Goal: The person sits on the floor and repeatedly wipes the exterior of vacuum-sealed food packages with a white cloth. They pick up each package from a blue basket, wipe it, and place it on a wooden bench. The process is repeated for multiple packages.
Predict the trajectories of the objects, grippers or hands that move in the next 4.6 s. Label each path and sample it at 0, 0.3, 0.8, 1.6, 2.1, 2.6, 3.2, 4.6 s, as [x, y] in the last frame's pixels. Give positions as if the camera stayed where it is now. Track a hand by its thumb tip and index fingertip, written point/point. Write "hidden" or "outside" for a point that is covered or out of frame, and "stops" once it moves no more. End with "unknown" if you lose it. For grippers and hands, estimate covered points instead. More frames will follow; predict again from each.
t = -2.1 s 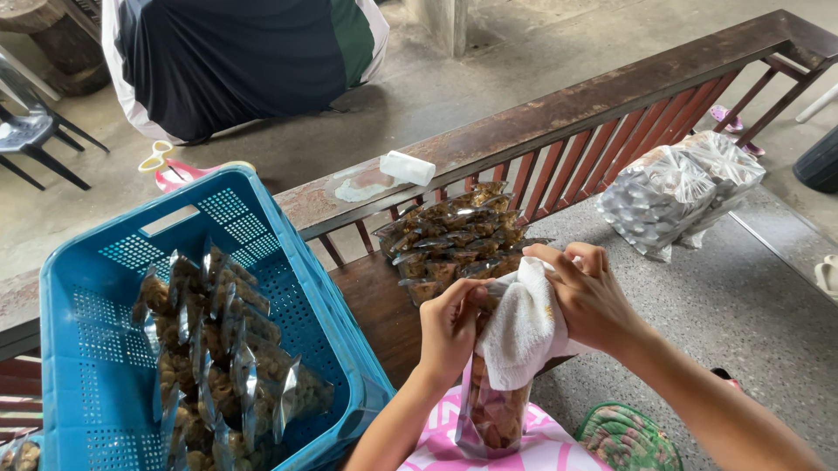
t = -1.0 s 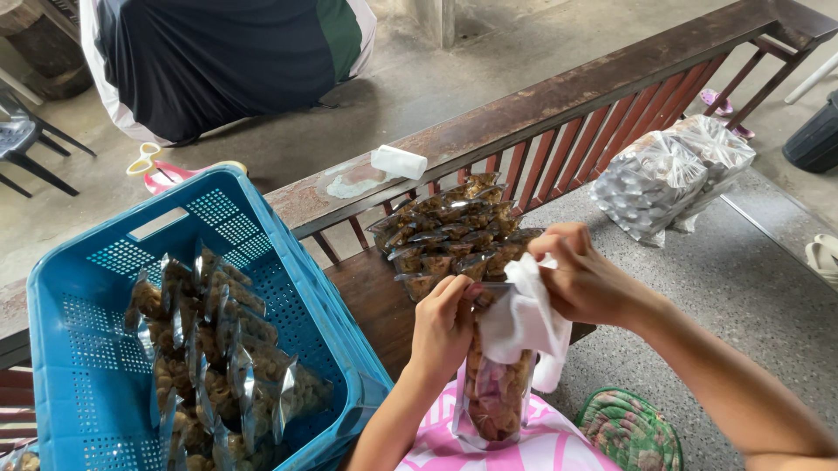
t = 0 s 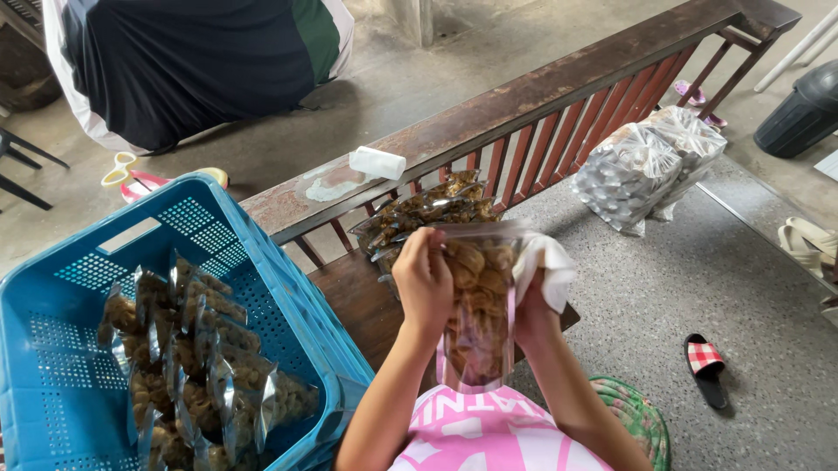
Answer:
white cloth: [547, 267] [515, 296] [469, 299] [473, 284] [497, 324] [513, 328] [492, 287] [511, 334]
clear and silver snack pouch: [477, 304] [470, 292] [462, 289] [434, 263] [416, 252] [477, 258] [471, 269] [491, 305]
left hand: [436, 240]/[439, 238] [430, 218]/[413, 206] [430, 266]/[459, 236] [424, 292]/[449, 272] [357, 262]/[383, 242] [440, 240]/[402, 220] [439, 293]/[449, 234] [485, 307]/[476, 280]
right hand: [534, 253]/[510, 245] [508, 275]/[492, 259] [434, 294]/[462, 236] [469, 274]/[451, 258] [493, 296]/[476, 276] [514, 310]/[514, 282] [448, 293]/[474, 240] [509, 332]/[513, 301]

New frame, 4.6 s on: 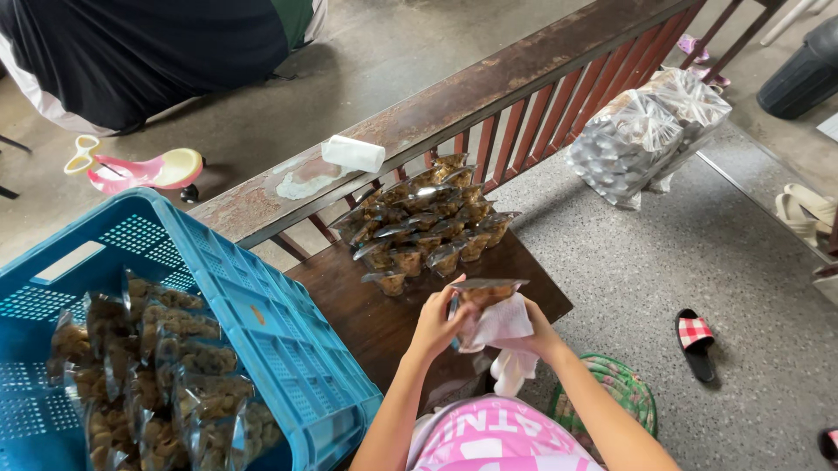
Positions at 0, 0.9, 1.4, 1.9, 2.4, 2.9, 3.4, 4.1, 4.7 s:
white cloth: [504, 334] [490, 293] [446, 318] [330, 396] [320, 371] [385, 373] [487, 400] [517, 295] [506, 340]
clear and silver snack pouch: [482, 304] [432, 257] [389, 290] stops
clear and silver snack pouch: [257, 432] [257, 432] [257, 432] [257, 432] [218, 411] [141, 377] [431, 373] [481, 377] [468, 394]
left hand: [475, 311]/[464, 279] [451, 271]/[439, 268] [391, 299]/[382, 304] [119, 368]/[121, 370] [159, 415]/[156, 416] outside [383, 287]/[387, 295] [466, 315]/[472, 292] [435, 323]/[448, 303]
right hand: [501, 333]/[505, 296] [451, 275]/[451, 254] [461, 314]/[448, 312] [350, 352]/[322, 363] [300, 362]/[280, 347] [355, 374]/[341, 332] [455, 389]/[447, 344] [504, 308]/[497, 279] [488, 341]/[479, 302]

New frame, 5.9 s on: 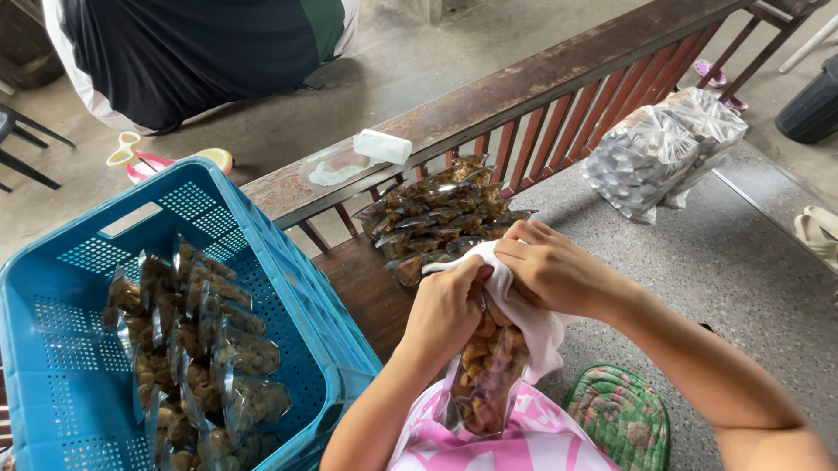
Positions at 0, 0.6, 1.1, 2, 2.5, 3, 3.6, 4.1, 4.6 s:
white cloth: [521, 301] [547, 292] [516, 310] [467, 299] [480, 294] [497, 288] [482, 266] [510, 320] [485, 321]
clear and silver snack pouch: [487, 360] [486, 336] [479, 288] [418, 234] [408, 232] [454, 227] [433, 222] [470, 293] [431, 282]
left hand: [474, 287]/[486, 270] [458, 254]/[456, 261] [459, 255]/[443, 228] [426, 258]/[411, 222] [391, 251]/[403, 237] [412, 226]/[399, 203] [429, 241]/[415, 228] [456, 283]/[455, 261] [447, 278]/[434, 265]
right hand: [513, 279]/[499, 251] [524, 277]/[520, 264] [501, 292]/[488, 264] [445, 295]/[455, 249] [451, 315]/[472, 248] [488, 310]/[482, 285] [458, 285]/[481, 240] [499, 314]/[499, 283] [453, 292]/[449, 275]

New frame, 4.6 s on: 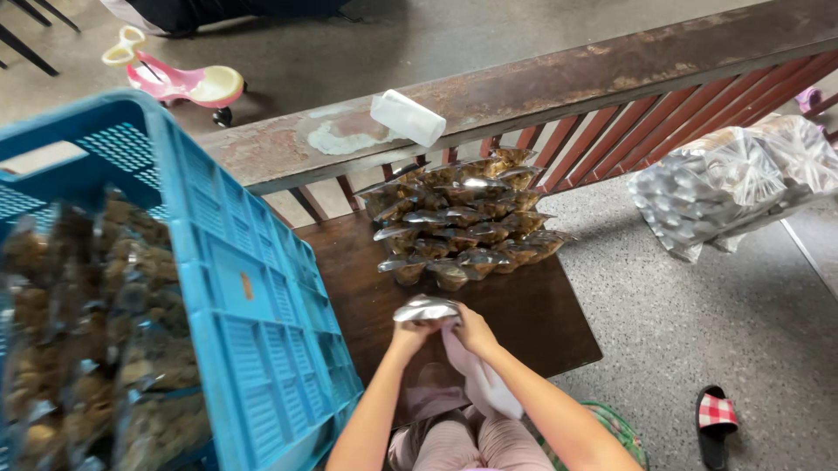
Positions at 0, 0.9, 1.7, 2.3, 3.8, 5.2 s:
white cloth: [482, 373] [424, 374] [289, 428] [375, 433] outside outside
clear and silver snack pouch: [134, 220] [134, 220] [64, 229] outside outside outside
left hand: [449, 315]/[436, 292] [425, 407]/[411, 391] [32, 236]/[31, 232] outside outside/[427, 446] outside
right hand: [452, 327]/[452, 303] [452, 375]/[439, 373] [273, 375]/[263, 354] [352, 426]/[350, 387] outside/[420, 449] outside

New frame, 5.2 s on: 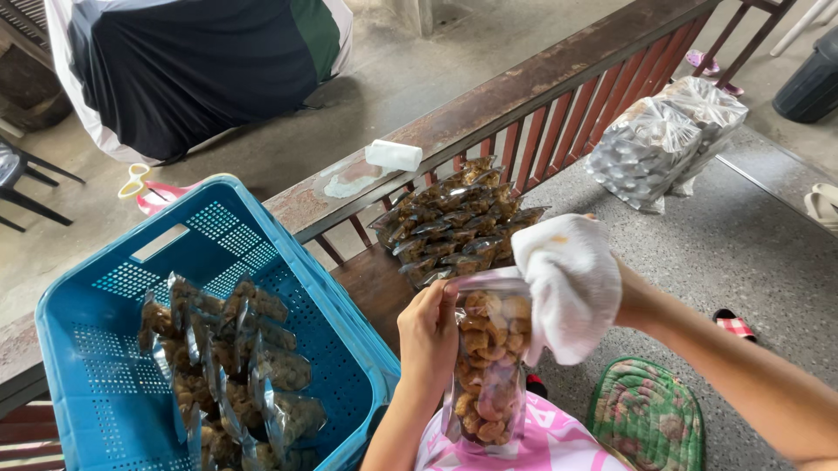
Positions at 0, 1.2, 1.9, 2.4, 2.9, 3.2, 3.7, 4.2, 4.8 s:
white cloth: [568, 281] [564, 313] [552, 336] [494, 313] [487, 310] [509, 282] [527, 295] [565, 304] [548, 313]
clear and silver snack pouch: [488, 360] [490, 368] [493, 332] [448, 295] [422, 250] [463, 291] [458, 257] [435, 229] [471, 221]
left hand: [453, 286]/[455, 289] [448, 307]/[452, 304] [476, 292]/[461, 273] [438, 309]/[469, 271] [423, 284]/[443, 241] [501, 306]/[484, 269] [483, 283]/[476, 261] [411, 241]/[426, 240] [447, 220]/[451, 196]
right hand: [551, 280]/[530, 258] [546, 289]/[530, 268] [525, 287]/[503, 278] [471, 313]/[458, 296] [452, 311]/[449, 291] [472, 276]/[475, 257] [480, 278]/[494, 257] [502, 269]/[515, 261] [509, 313]/[518, 294]

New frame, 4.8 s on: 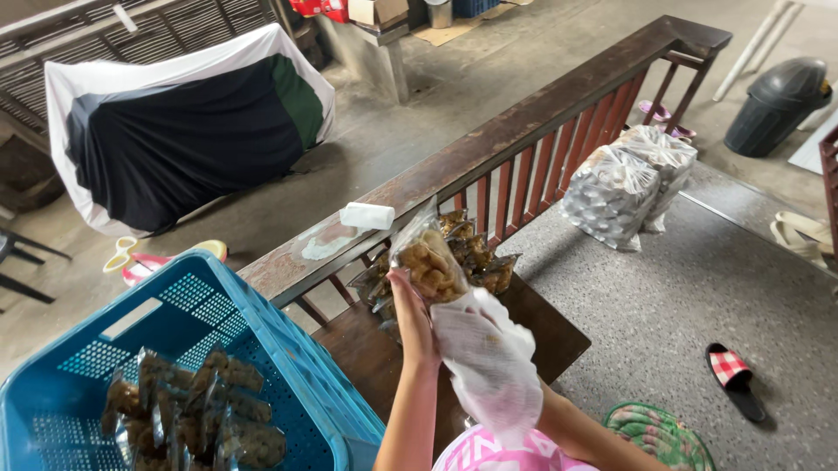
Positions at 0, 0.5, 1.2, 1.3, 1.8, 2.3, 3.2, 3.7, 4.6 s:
white cloth: [487, 360] [470, 321] [489, 362] [491, 366] [455, 298] [353, 292] [419, 279] [342, 360] [404, 428]
clear and silver snack pouch: [435, 275] [442, 297] [427, 322] [413, 328] [406, 347] [329, 319] [324, 306] stops
clear and silver snack pouch: [161, 375] [161, 375] [161, 375] [161, 375] [161, 375] [161, 375] [161, 375] [161, 375] [41, 334]
left hand: [393, 279]/[403, 255] [418, 311]/[414, 279] [428, 341]/[416, 310] [406, 337]/[398, 310] [380, 313]/[373, 298] [305, 320]/[294, 308] [309, 298]/[279, 302] [224, 387]/[218, 376] outside
right hand: [450, 364]/[459, 345] [419, 327]/[429, 312] [448, 361]/[455, 348] [447, 372]/[453, 360] [420, 298]/[425, 289] [329, 291]/[329, 283] [414, 306]/[421, 281] [326, 395]/[332, 369] [383, 431]/[391, 408]

